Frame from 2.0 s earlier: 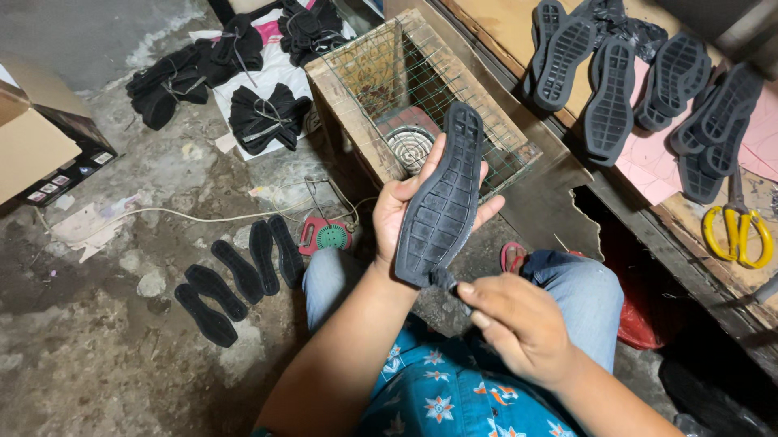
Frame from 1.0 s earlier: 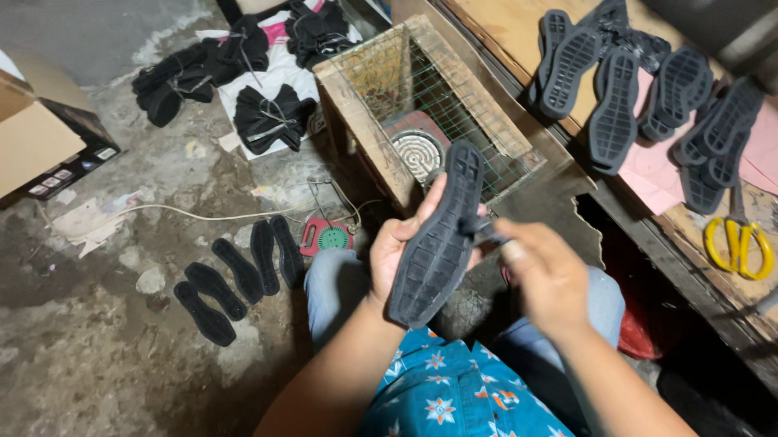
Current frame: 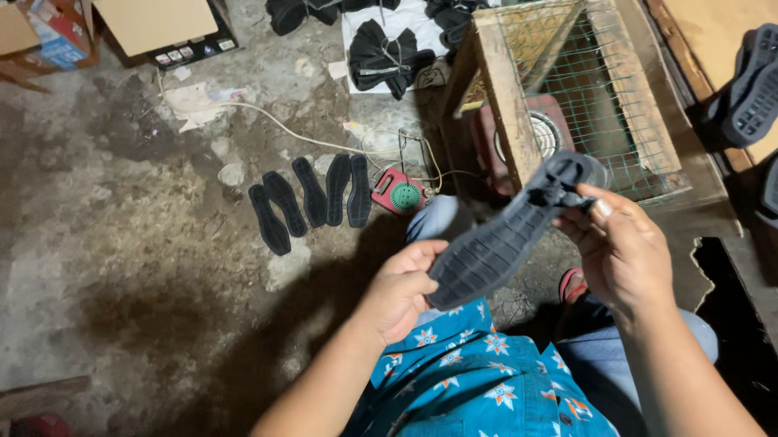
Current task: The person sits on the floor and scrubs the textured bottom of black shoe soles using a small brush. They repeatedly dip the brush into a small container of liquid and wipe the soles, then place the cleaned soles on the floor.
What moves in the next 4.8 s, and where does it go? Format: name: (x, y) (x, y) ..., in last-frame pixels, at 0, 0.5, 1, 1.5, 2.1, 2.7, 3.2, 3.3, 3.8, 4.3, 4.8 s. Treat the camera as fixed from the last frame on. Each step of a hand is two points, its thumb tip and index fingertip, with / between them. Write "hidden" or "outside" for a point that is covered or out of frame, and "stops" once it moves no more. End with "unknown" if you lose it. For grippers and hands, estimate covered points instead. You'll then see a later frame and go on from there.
black rubber shoe sole: (511, 235) (347, 214) (344, 262) (353, 237) hidden hidden hidden hidden hidden hidden (405, 232)
black rubber shoe sole: (771, 191) (771, 191) (771, 191) (771, 191) (771, 191) outside outside (741, 241) (518, 272) (464, 269) (463, 256)
small dark brush: (568, 198) (572, 206) (611, 218) (636, 229) (649, 287) (661, 297) (654, 291) (659, 295) (616, 234) (586, 178) (597, 179)
left hand: (432, 283)/(448, 247) (332, 250)/(325, 224) (337, 266)/(334, 250) (366, 249)/(361, 246) (665, 222)/(676, 203) (772, 189)/(745, 187) outside (746, 277)/outside (529, 285)/(539, 237) (461, 264)/(489, 215) (453, 218)/(519, 206)
right hand: (604, 206)/(588, 192) (605, 212)/(585, 199) (643, 232)/(623, 226) (670, 239)/(646, 229) (680, 303)/(661, 286) (683, 308)/(664, 292) (684, 307)/(668, 292) (681, 306)/(665, 291) (641, 247)/(628, 235) (589, 186)/(593, 177) (609, 184)/(610, 176)

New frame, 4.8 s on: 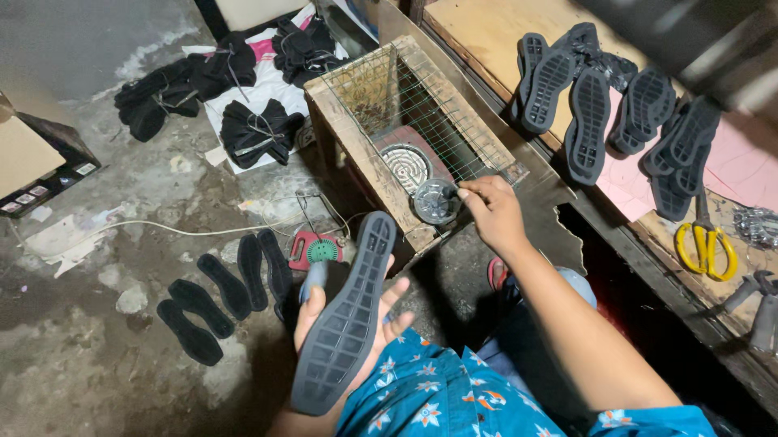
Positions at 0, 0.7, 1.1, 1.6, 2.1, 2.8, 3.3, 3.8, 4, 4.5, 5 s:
black rubber shoe sole: (346, 316) (386, 306) (389, 316) (395, 323) (405, 302) (429, 246) (422, 226) (410, 221) (413, 221) (408, 225) (413, 249)
small dark brush: (452, 194) (445, 256) (460, 245) (450, 246) (441, 256) (430, 269) (421, 291) (424, 299) (411, 307) (446, 259) (437, 292)
left hand: (318, 290)/(375, 255) (360, 306)/(410, 245) (361, 313)/(414, 252) (372, 318)/(419, 260) (377, 279)/(427, 231) (383, 208)/(434, 182) (377, 191)/(415, 161) (360, 184)/(401, 153) (358, 183)/(402, 149) (350, 192)/(404, 156) (349, 212)/(424, 182)
right hand: (462, 196)/(461, 188) (473, 264)/(462, 249) (488, 253)/(477, 239) (472, 264)/(462, 247) (460, 277)/(449, 261) (454, 290)/(442, 273) (444, 306)/(435, 285) (445, 324)/(433, 303) (444, 333)/(432, 311) (463, 295)/(457, 275) (475, 303)/(465, 287)

